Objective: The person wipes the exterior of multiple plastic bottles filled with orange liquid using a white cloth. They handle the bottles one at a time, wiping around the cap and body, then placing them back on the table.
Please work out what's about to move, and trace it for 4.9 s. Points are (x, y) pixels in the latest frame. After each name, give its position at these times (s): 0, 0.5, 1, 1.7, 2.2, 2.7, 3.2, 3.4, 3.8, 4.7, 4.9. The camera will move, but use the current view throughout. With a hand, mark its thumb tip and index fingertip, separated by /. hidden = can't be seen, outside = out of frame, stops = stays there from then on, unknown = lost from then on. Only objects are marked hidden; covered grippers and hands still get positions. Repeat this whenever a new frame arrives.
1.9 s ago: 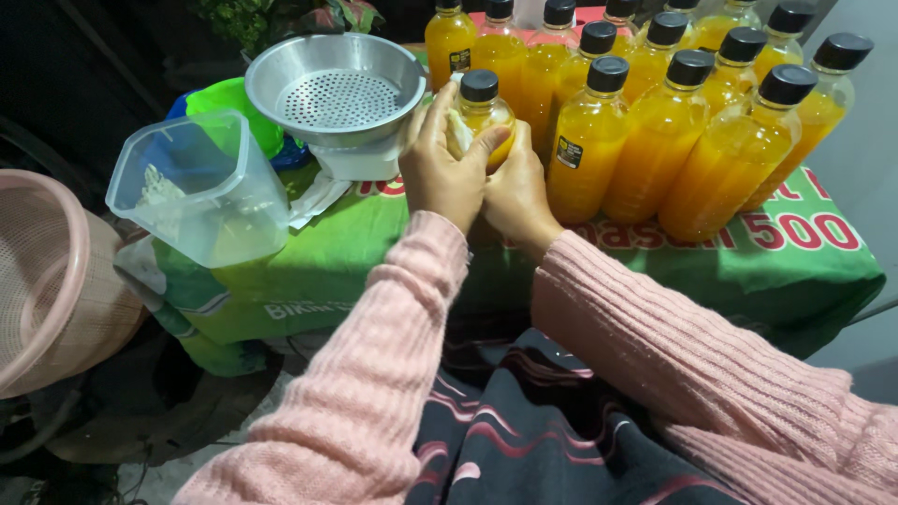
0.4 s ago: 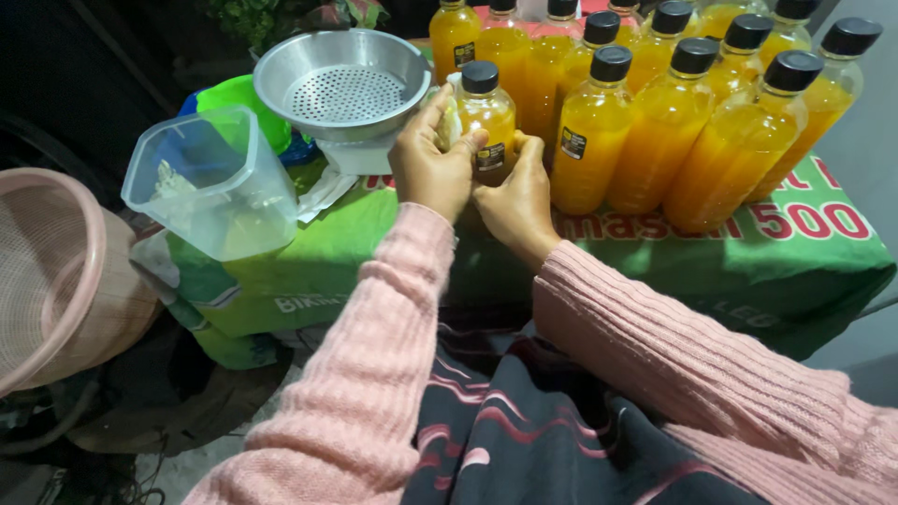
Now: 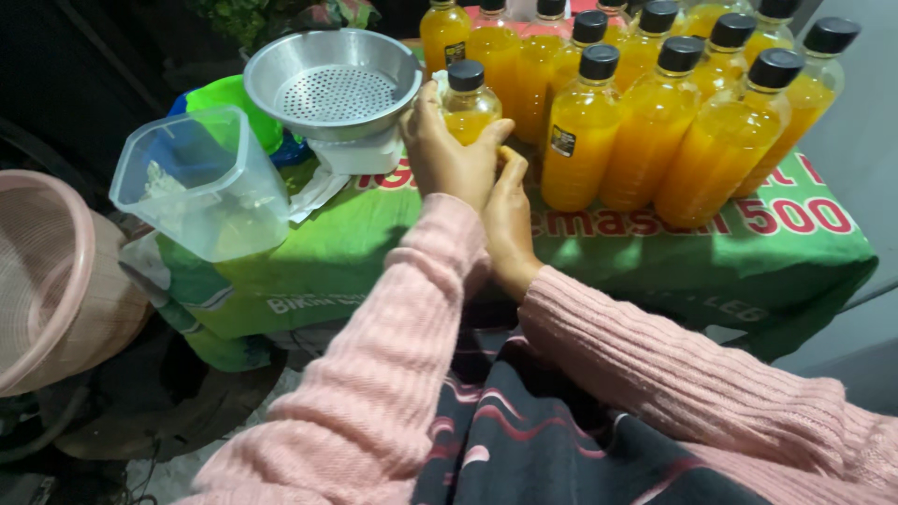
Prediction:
orange juice bottle with black cap: (471, 123) (457, 132) (456, 142) (440, 148) (449, 143) (451, 152) (450, 145) (449, 145) (446, 153) (448, 157) (452, 164)
crumpled white cloth: (441, 87) (423, 118) (409, 105) hidden hidden hidden hidden hidden hidden (514, 203) (496, 130)
left hand: (509, 127)/(436, 82) (463, 135)/(419, 86) (422, 103)/(424, 94) (382, 122)/(413, 117) (402, 153)/(437, 153) (392, 148)/(445, 162) (439, 134)/(393, 110) (452, 159)/(403, 136) (450, 213)/(438, 194) (455, 183)/(418, 166) (455, 110)/(428, 88)
right hand: (484, 171)/(500, 151) (458, 191)/(492, 152) (457, 193)/(491, 153) (427, 123)/(452, 61) (442, 156)/(450, 68) (427, 185)/(475, 80) (477, 191)/(472, 73) (473, 188)/(474, 74) (474, 197)/(475, 78) (534, 168)/(511, 174) (516, 108)/(496, 95)

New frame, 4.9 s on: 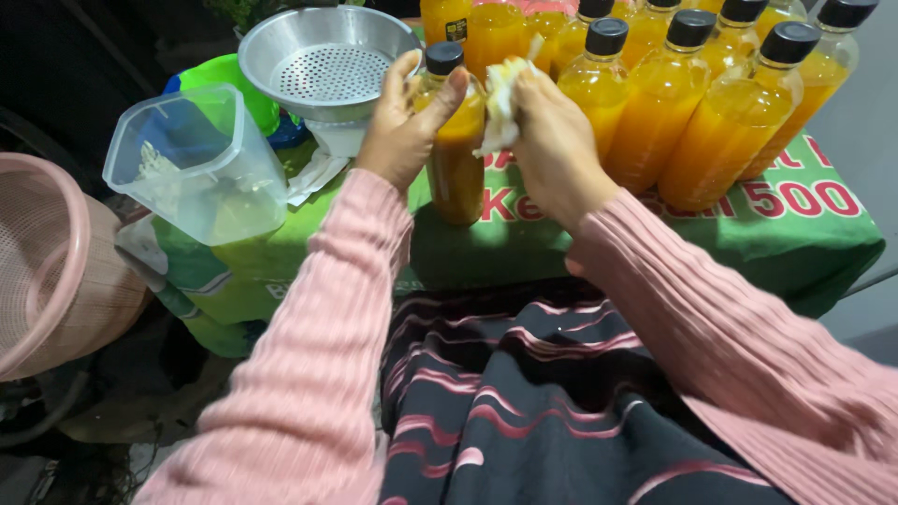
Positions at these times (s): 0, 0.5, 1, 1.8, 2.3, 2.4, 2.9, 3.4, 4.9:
orange juice bottle with black cap: (455, 140) (455, 133) (454, 131) (451, 121) (454, 124) (452, 125) (453, 123) (419, 89) (387, 63)
orange juice bottle with black cap: (495, 39) (495, 39) (495, 39) (495, 39) (495, 39) (495, 39) (495, 39) (495, 39) outside
crumpled white cloth: (501, 105) (490, 155) (483, 202) (470, 185) (477, 210) (481, 210) (517, 198) (507, 198) (487, 164)
left hand: (459, 82)/(431, 59) (458, 75)/(446, 59) (467, 78)/(444, 61) (482, 69)/(433, 67) (486, 85)/(435, 63) (479, 116)/(421, 73) (473, 186)/(435, 149) (447, 143)/(407, 115) outside
right hand: (523, 81)/(502, 68) (488, 140)/(473, 150) (486, 184)/(475, 180) (474, 180)/(482, 171) (473, 211)/(483, 203) (489, 210)/(500, 197) (536, 193)/(531, 177) (520, 194)/(518, 183) (489, 149)/(502, 143)

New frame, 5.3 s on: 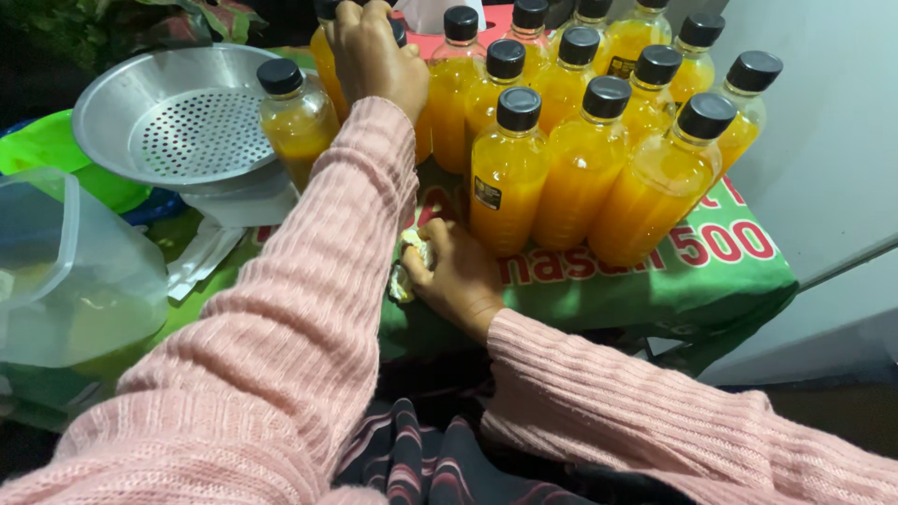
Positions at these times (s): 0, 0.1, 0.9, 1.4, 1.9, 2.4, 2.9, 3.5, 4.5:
orange juice bottle with black cap: (411, 105) (413, 120) (358, 276) (348, 307) (351, 298) (350, 304) (346, 302) (345, 304) (342, 310)
crumpled white cloth: (408, 262) (410, 260) (419, 287) (352, 252) (391, 324) (414, 302) (401, 312) (405, 321) (331, 261)
left hand: (407, 49)/(390, 9) (409, 63)/(395, 21) (363, 200)/(337, 168) (331, 208)/(330, 192) (331, 206)/(328, 186) (319, 214)/(335, 195) (356, 221)/(330, 194) (350, 226)/(328, 197) (299, 225)/(331, 207)
right hand: (408, 250)/(424, 238) (406, 246)/(423, 232) (424, 275)/(428, 263) (355, 266)/(355, 239) (389, 331)/(392, 311) (424, 294)/(428, 286) (406, 294)/(385, 246) (414, 300)/(394, 247) (338, 267)/(343, 245)

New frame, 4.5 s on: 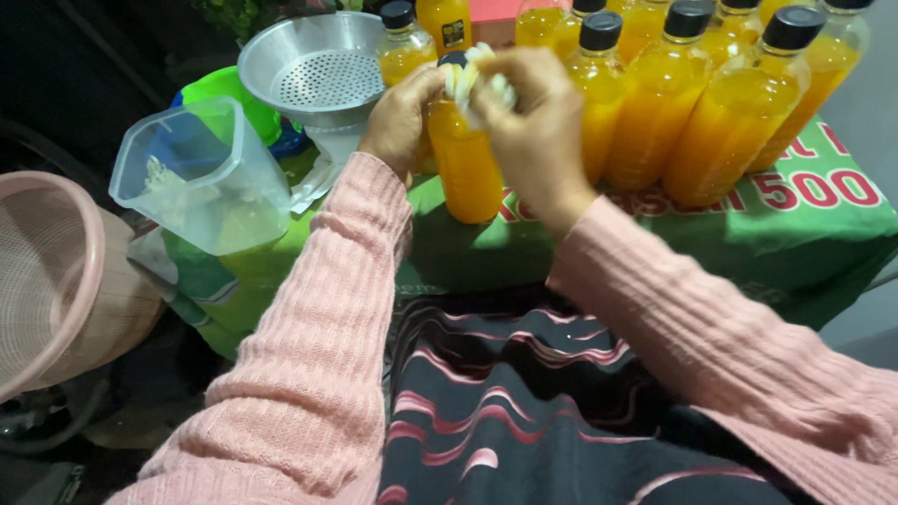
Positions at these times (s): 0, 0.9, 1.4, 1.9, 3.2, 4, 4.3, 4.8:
crumpled white cloth: (473, 84) (468, 225) (568, 88) (482, 95) (525, 91) (500, 187) (509, 190) (481, 77)
left hand: (441, 71)/(465, 63) (489, 85)/(470, 75) (461, 92)/(453, 60) (465, 87)/(449, 62) (472, 70)/(458, 68) (477, 77)/(476, 61) (474, 64)/(474, 63) (463, 56)/(479, 47)
right hand: (477, 91)/(485, 69) (478, 231)/(476, 221) (587, 80)/(584, 60) (485, 115)/(488, 99) (534, 82)/(530, 70) (503, 182)/(505, 176) (512, 177)/(507, 172) (486, 73)/(481, 71)

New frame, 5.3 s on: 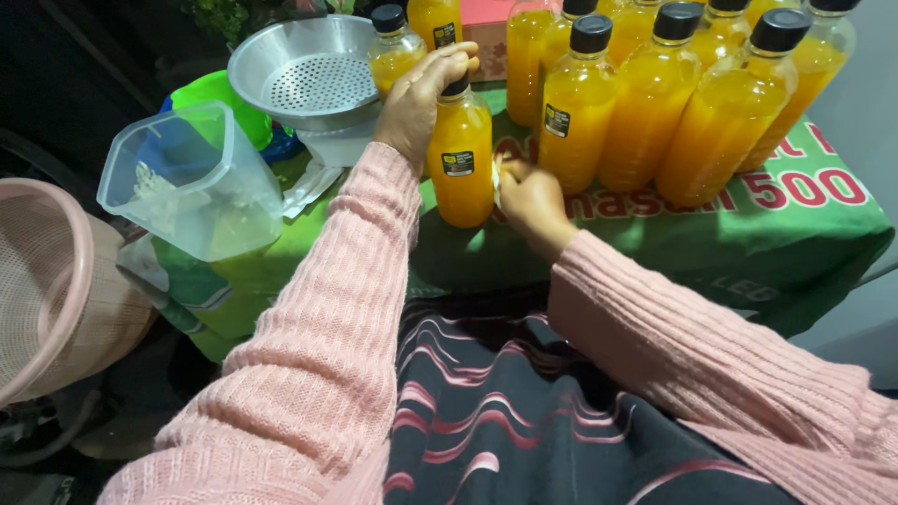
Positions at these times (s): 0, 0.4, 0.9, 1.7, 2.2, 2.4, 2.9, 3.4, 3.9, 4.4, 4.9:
crumpled white cloth: (498, 175) (497, 188) (495, 187) (502, 186) (488, 95) (496, 162) (491, 199) (459, 73) (465, 91) (472, 111) (482, 137)
left hand: (455, 61)/(473, 48) (483, 164)/(430, 74) (479, 181)/(438, 86) (438, 166)/(424, 78) (479, 75)/(456, 52) (472, 84)/(459, 63) (474, 95)/(446, 71) (453, 91)/(435, 46) (465, 101)/(448, 57) (461, 96)/(448, 58) (459, 103)/(447, 61)
right hand: (502, 173)/(494, 174) (502, 182)/(498, 179) (499, 183)/(497, 177) (507, 172)/(500, 169) (482, 100)/(471, 97) (486, 154)/(475, 152) (494, 197)/(493, 186) (472, 88)/(457, 76) (464, 84)/(446, 64) (495, 131)/(473, 95) (446, 79)/(431, 81)

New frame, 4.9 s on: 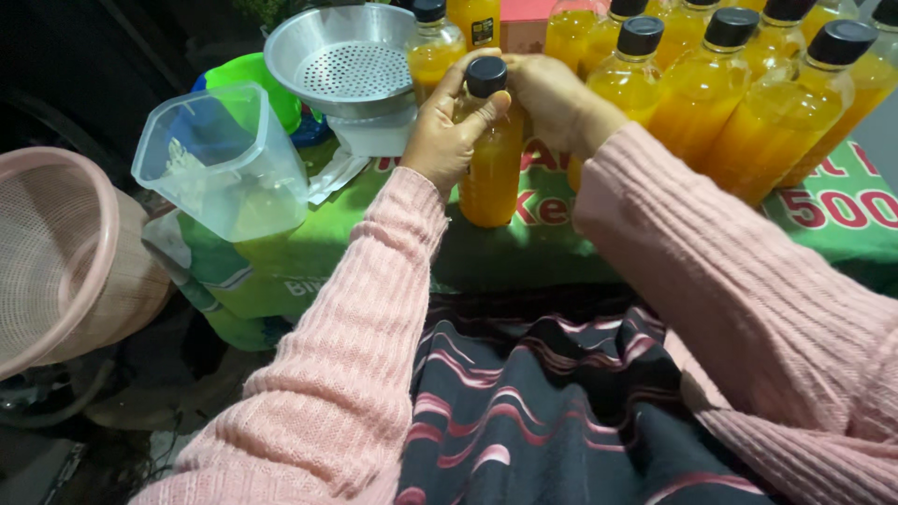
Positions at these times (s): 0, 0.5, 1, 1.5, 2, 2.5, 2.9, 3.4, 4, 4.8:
crumpled white cloth: (523, 136) (526, 156) (529, 172) (521, 36) (525, 59) (529, 80) (531, 97) hidden hidden hidden
left hand: (504, 100)/(495, 56) (513, 102)/(505, 62) (523, 109)/(477, 81) (516, 115)/(502, 49) (513, 115)/(514, 93) (538, 123)/(481, 79) (507, 153)/(489, 95) (520, 150)/(496, 92) (503, 158)/(485, 86) (513, 144)/(493, 80)
right hand: (491, 74)/(475, 75) (513, 122)/(486, 125) (527, 175)/(513, 162) (526, 80)/(507, 58) (514, 128)/(495, 127) (529, 192)/(527, 190) (545, 85)/(528, 74) (518, 113)/(499, 116) (526, 197)/(520, 192) (510, 76)/(493, 73)

